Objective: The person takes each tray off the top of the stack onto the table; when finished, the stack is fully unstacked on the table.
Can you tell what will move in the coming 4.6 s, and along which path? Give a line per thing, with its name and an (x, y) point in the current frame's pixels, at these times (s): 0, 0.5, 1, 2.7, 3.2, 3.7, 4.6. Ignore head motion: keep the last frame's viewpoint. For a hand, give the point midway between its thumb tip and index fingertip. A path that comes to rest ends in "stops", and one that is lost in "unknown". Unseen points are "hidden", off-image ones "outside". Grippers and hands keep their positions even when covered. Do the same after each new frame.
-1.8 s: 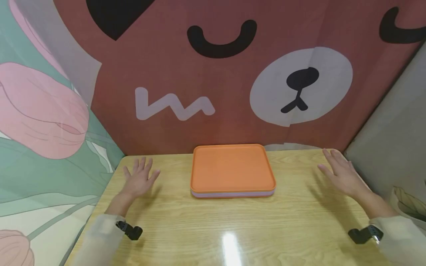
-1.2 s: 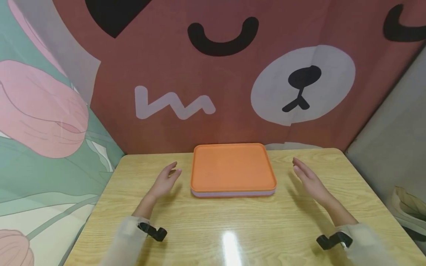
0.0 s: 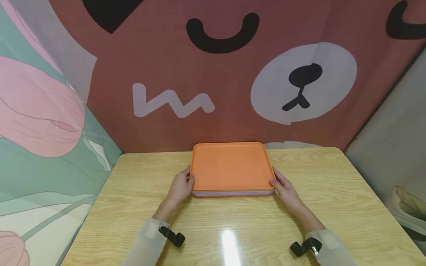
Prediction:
orange tray: (232, 166) (229, 163) (231, 165) hidden (145, 173) (151, 173) (154, 172)

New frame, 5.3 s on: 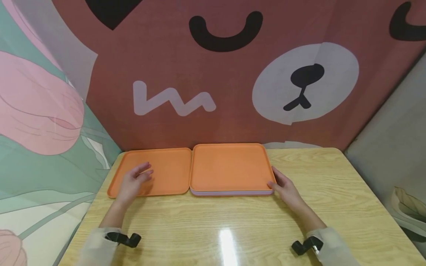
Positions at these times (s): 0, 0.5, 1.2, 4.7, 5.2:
orange tray: (231, 167) (232, 167) (233, 167) hidden (318, 175)
left hand: (150, 168) (184, 170) (193, 173) stops

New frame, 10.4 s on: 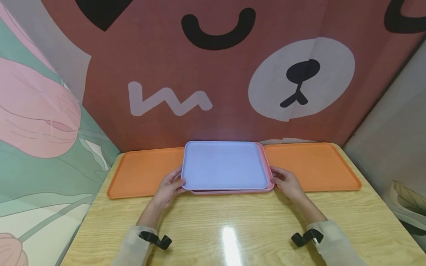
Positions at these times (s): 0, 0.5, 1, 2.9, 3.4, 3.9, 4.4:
light blue tray: (224, 165) (218, 171) (190, 182) hidden hidden (136, 231) (136, 231)
left hand: (185, 173) (175, 177) (143, 193) unknown

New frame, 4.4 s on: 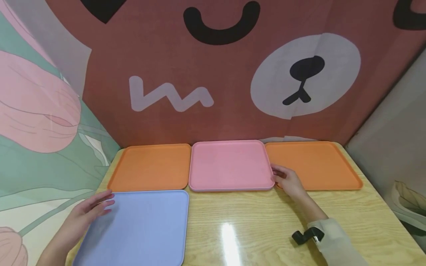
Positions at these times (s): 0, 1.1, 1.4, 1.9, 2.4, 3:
left hand: (111, 199) (187, 167) (192, 168) stops
right hand: (273, 171) (273, 170) (272, 171) (273, 172) (279, 170) (281, 165)

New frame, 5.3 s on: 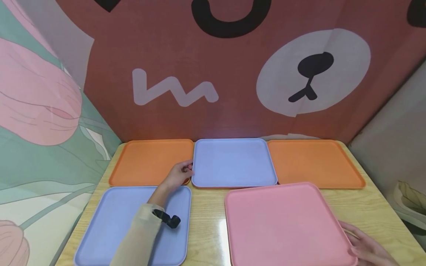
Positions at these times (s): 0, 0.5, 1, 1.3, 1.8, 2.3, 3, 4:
pink tray: hidden (269, 227) (253, 228) (249, 227) (243, 227) stops

